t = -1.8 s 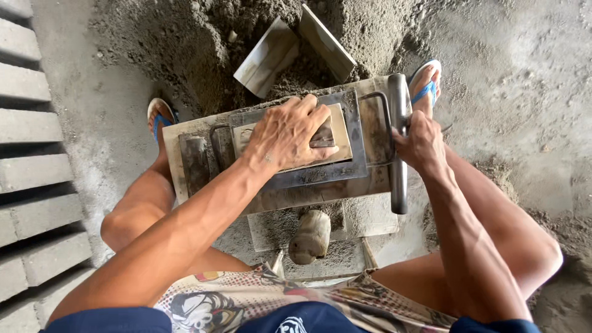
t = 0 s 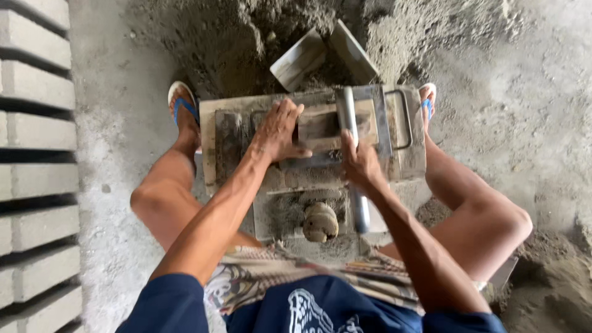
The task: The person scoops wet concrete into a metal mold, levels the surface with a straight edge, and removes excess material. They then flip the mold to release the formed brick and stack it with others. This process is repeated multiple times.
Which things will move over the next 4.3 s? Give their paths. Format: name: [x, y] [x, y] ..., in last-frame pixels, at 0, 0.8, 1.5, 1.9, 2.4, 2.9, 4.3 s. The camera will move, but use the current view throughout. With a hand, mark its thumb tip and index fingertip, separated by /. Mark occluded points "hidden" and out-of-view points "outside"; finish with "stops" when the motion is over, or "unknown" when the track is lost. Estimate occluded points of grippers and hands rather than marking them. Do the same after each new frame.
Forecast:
metal pipe: [352, 159] [349, 172] [393, 142] [385, 130] stops
wooden press block with handle: [326, 128] [328, 131] [334, 126] [330, 129] [322, 127] [97, 181] hidden
left hand: [312, 163]/[301, 117] [309, 161]/[301, 115] [352, 149]/[342, 117] [338, 135]/[333, 122] [335, 136]/[333, 117] [136, 178]/[107, 163] [250, 139]/[249, 149]
right hand: [349, 141]/[345, 163] [352, 146]/[341, 168] [417, 144]/[427, 135] [358, 112]/[354, 106] [352, 115]/[350, 110] [111, 159]/[122, 164] [401, 125]/[396, 137]

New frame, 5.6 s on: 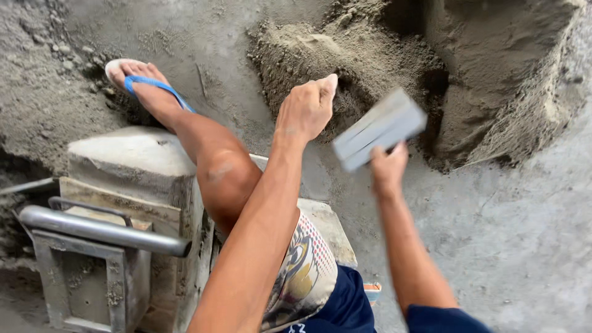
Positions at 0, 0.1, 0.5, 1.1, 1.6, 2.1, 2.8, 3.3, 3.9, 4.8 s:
flat metal scoop: [379, 130] [356, 153] [342, 150] [291, 42] outside outside [28, 296] outside outside outside
left hand: [330, 89]/[329, 101] [329, 92]/[328, 100] [323, 87]/[326, 95] [39, 148]/[84, 103] outside outside outside outside outside outside
right hand: [371, 154]/[388, 143] [345, 170]/[359, 166] [332, 145]/[342, 150] [287, 92]/[308, 80] [82, 313]/[84, 301] outside [58, 258]/[36, 228] [24, 308]/[4, 294] outside/[34, 328] [21, 276]/[28, 257]

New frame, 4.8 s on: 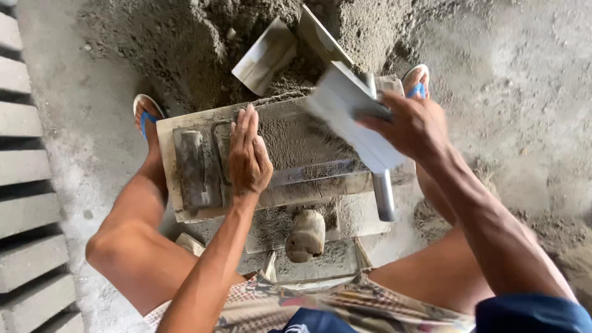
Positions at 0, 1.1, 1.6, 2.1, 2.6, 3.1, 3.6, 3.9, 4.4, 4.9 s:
flat metal scoop: [356, 117] [457, 291] [544, 313] [398, 183] [286, 133] [304, 149] [366, 109] [362, 106] [258, 155] [405, 149]
left hand: [257, 141]/[255, 114] [555, 313]/[535, 293] outside [236, 137]/[247, 113] [167, 139]/[181, 114] [229, 139]/[235, 113] [252, 143]/[248, 115] [251, 142]/[248, 114] [217, 140]/[215, 105] [343, 143]/[354, 113]
right hand: [367, 113]/[385, 114] [461, 298]/[463, 300] [544, 324]/[556, 314] [410, 188]/[416, 174] [313, 137]/[326, 118] [309, 160]/[336, 122] [378, 116]/[391, 94] [367, 122]/[379, 105] [267, 170]/[289, 147] [409, 155]/[445, 135]

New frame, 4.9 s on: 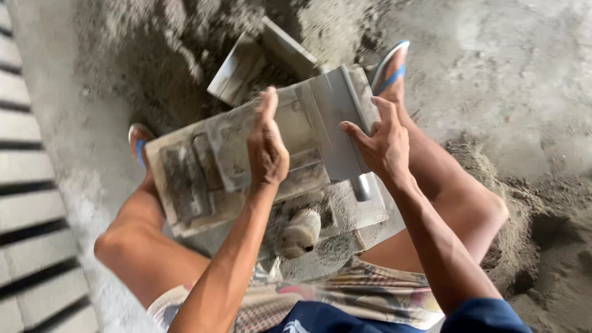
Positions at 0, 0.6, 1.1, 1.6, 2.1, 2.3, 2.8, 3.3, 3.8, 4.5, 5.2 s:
metal pipe: [361, 187] [361, 187] [361, 187] [361, 187] [361, 187] [361, 187] [351, 130] [353, 130] [365, 134] [268, 131] [292, 174]
dark metal press lid: [182, 182] [182, 182] [182, 182] [182, 182] [182, 183] [188, 160] [281, 134] [284, 133] [282, 132] [272, 142] [275, 143]
flat metal scoop: [340, 123] [547, 219] [529, 240] stops
left hand: [272, 127]/[278, 99] outside/[584, 188] [498, 128]/[505, 116] [192, 167]/[185, 164] [185, 173]/[167, 187] [198, 163]/[170, 160] [300, 148]/[281, 126] [301, 147]/[281, 127] [308, 142]/[288, 107] [270, 179]/[243, 130] [272, 178]/[244, 132]
right hand: [346, 128]/[376, 103] [564, 241]/[579, 225] [523, 143]/[520, 133] [222, 156]/[221, 147] [273, 143]/[269, 130] [372, 129]/[375, 121] [369, 129]/[365, 130] [370, 122]/[371, 114] [356, 114]/[363, 101] [254, 117]/[265, 132] [264, 152]/[281, 176]

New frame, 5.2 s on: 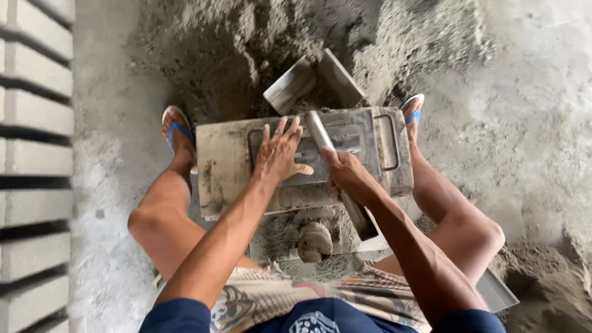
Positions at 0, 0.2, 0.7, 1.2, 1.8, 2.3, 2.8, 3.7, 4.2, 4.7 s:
metal pipe: [340, 174] [344, 154] [348, 163] [339, 162] [341, 179] [377, 170] [394, 148] [392, 154] stops
metal brick mold with handles: [322, 148] [322, 148] [322, 148] [322, 148] [322, 148] [322, 148] [319, 152] [315, 133] [325, 220] [326, 245]
dark metal press lid: [319, 148] [318, 147] [319, 144] [315, 149] [321, 142] [325, 145] [325, 145] [318, 132] [326, 224] [329, 258]
left hand: [313, 175]/[299, 132] [315, 176]/[298, 133] [314, 179]/[299, 133] [311, 178]/[296, 132] [311, 178]/[298, 133] [306, 151]/[285, 125] [253, 125]/[254, 140] [250, 135]/[246, 141] [272, 168]/[271, 176] [263, 225]/[265, 239]
right hand: [323, 151]/[328, 174] [338, 150]/[338, 161] [337, 148]/[334, 165] [329, 144]/[329, 165] [332, 167]/[334, 185] [380, 160]/[364, 179] [413, 161]/[415, 164] [366, 86]/[361, 86] [401, 215]/[394, 214] [393, 217]/[388, 221]

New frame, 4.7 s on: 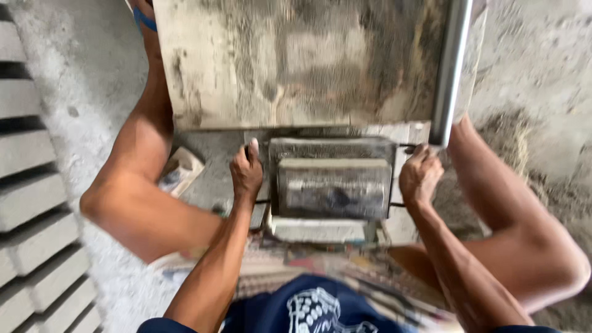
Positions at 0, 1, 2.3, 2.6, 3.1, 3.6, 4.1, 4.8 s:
metal brick mold with handles: [331, 176] [332, 155] [332, 155] [332, 155] hidden hidden hidden hidden
dark metal press lid: [333, 191] [351, 192] [201, 55] [195, 55] [195, 55] hidden hidden hidden
fresh concrete brick on base plate: [333, 166] hidden [330, 183] [330, 183] [338, 156] hidden hidden hidden
left hand: [255, 147]/[258, 163] [353, 224]/[348, 183] [227, 85]/[210, 87] [260, 142]/[281, 150] [252, 115]/[289, 123] unknown
right hand: [425, 152]/[415, 155] [403, 229]/[415, 190] [337, 75]/[324, 42] [442, 167]/[412, 163] [410, 135]/[384, 137] unknown

